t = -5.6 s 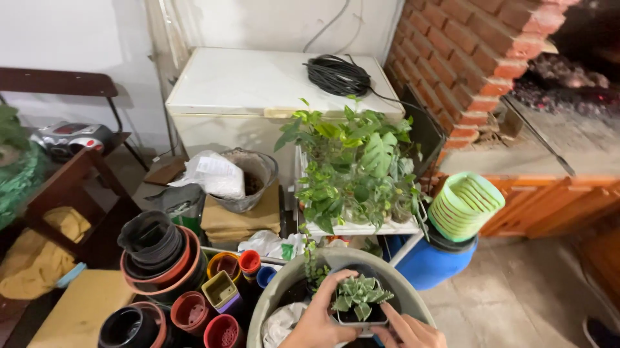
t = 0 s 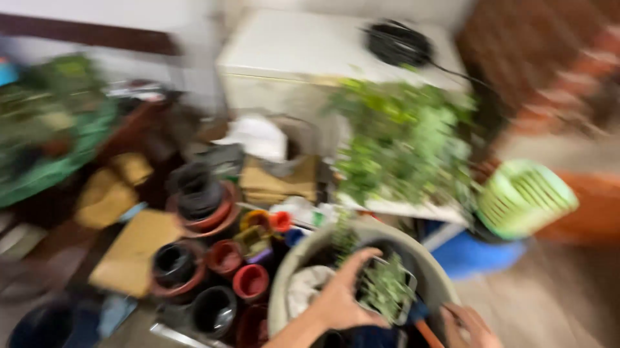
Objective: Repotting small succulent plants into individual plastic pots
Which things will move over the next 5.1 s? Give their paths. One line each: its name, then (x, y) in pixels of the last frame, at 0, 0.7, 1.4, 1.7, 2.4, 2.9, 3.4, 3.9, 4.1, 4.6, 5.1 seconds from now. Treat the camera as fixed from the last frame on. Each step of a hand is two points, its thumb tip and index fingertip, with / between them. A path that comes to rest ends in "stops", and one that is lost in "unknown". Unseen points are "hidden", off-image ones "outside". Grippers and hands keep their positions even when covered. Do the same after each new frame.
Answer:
small white square pot with succulent: (386, 290) (422, 259) (409, 246) (417, 255) (418, 272) (402, 258) (414, 277) (430, 293) (427, 293) (424, 297) (427, 300)
blue trowel with orange handle: (419, 317) (426, 325) (449, 337) (448, 332) (443, 319) (437, 330) hidden hidden hidden hidden hidden
left hand: (386, 323)/(378, 254) (431, 283)/(413, 233) (419, 264)/(393, 224) (422, 272)/(400, 237) (422, 282)/(402, 255) (408, 275)/(392, 237) (412, 294)/(414, 249) (412, 295)/(426, 262) (406, 287)/(421, 264) (407, 274)/(420, 267) (420, 275)/(427, 274)
right hand: (445, 312)/(442, 304) (436, 344)/(429, 337) outside unknown

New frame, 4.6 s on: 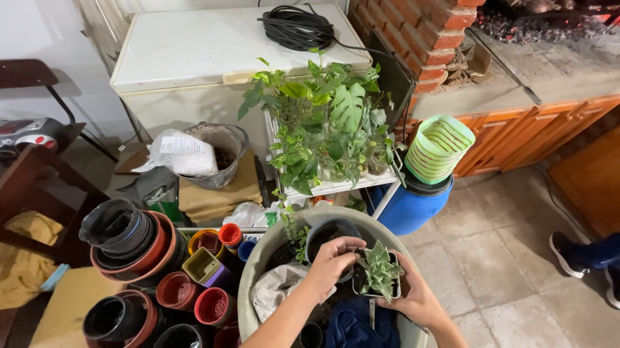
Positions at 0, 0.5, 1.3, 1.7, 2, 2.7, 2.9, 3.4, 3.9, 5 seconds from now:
small white square pot with succulent: (377, 273) (380, 275) (388, 268) (386, 266) (383, 265) (379, 261) stops
left hand: (357, 257)/(367, 247) (368, 253)/(375, 251) (370, 263)/(379, 243) (370, 259)/(377, 241) (367, 252)/(374, 241) (365, 268)/(367, 239) (359, 266)/(367, 238) (364, 260)/(371, 240) stops
right hand: (376, 301)/(384, 252) (379, 302)/(389, 253) (386, 295)/(398, 250) (385, 292)/(396, 248) (382, 293)/(392, 247) (379, 286)/(390, 242) (379, 285)/(390, 240) (381, 286)/(391, 240) (381, 287)/(390, 240) (375, 284)/(394, 242)

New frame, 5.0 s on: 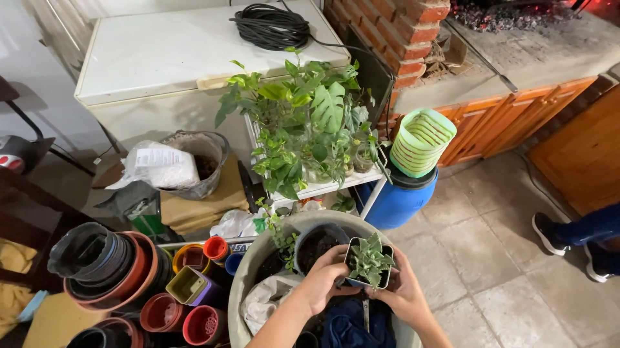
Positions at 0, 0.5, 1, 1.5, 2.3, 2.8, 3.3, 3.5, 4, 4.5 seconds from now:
small white square pot with succulent: (368, 263) (367, 254) (363, 256) (358, 256) (353, 286) (360, 291) (357, 307) (360, 320) (365, 334) (363, 338)
left hand: (350, 271)/(359, 250) (344, 268)/(354, 244) (350, 257)/(352, 244) (343, 256)/(351, 243) (337, 283)/(347, 267) (343, 293)/(355, 264) (361, 327)/(352, 281) (359, 342)/(353, 289) outside/(361, 297) outside/(356, 296)
right hand: (367, 290)/(383, 245) (363, 277)/(384, 242) (356, 276)/(383, 243) (368, 272)/(371, 249) (370, 283)/(362, 280) (375, 290)/(368, 279) (380, 286)/(368, 280) (375, 296)/(364, 292) (366, 306)/(370, 310) (365, 314)/(372, 320)

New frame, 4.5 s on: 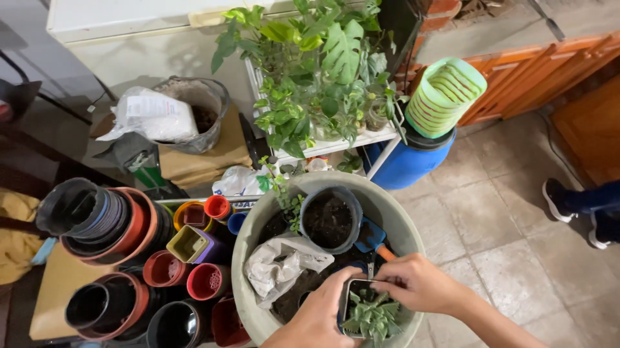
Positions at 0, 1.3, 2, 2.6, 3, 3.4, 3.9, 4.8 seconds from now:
small white square pot with succulent: (369, 310) (373, 307) (361, 239) (345, 222) (322, 207) (309, 193) (327, 198) (346, 225)
blue trowel with orange handle: (378, 246) (378, 246) (378, 246) (378, 246) (377, 240) (382, 254) (393, 248) (437, 256)
left hand: (370, 333)/(365, 268) (373, 324)/(363, 246) (374, 261)/(357, 217) (354, 249)/(345, 215) (332, 230)/(311, 192) (319, 215)/(300, 183) (337, 218)/(321, 186) (357, 243)/(354, 223)
right hand: (373, 285)/(378, 290) (358, 274)/(385, 271) (377, 249)/(383, 209) (396, 232)/(393, 208) (382, 253)/(384, 246) (391, 267)/(393, 264) (406, 270)/(400, 261) (495, 271)/(481, 268)

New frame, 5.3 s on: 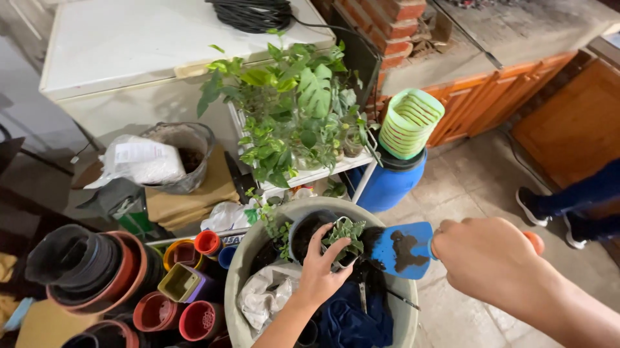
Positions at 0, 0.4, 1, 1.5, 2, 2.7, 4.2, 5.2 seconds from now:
small white square pot with succulent: (342, 244) (325, 229) (302, 228) (338, 235) (351, 244) (323, 235) (352, 264) (351, 263)
blue trowel with orange handle: (418, 248) (411, 267) (363, 262) (426, 292) (407, 269) (377, 254) hidden (404, 294)
left hand: (352, 261)/(349, 241) (338, 245)/(321, 226) (318, 242)/(299, 226) (345, 251)/(341, 234) (352, 264)/(355, 243) (337, 252)/(322, 232) (341, 283)/(330, 247) (344, 274)/(327, 240)
right hand: (475, 262)/(463, 268) (458, 283)/(446, 271) (375, 281)/(372, 277) (457, 306)/(456, 301) (466, 284)/(462, 291) (399, 273)/(391, 267) (371, 268)/(357, 256) (364, 267)/(359, 245)

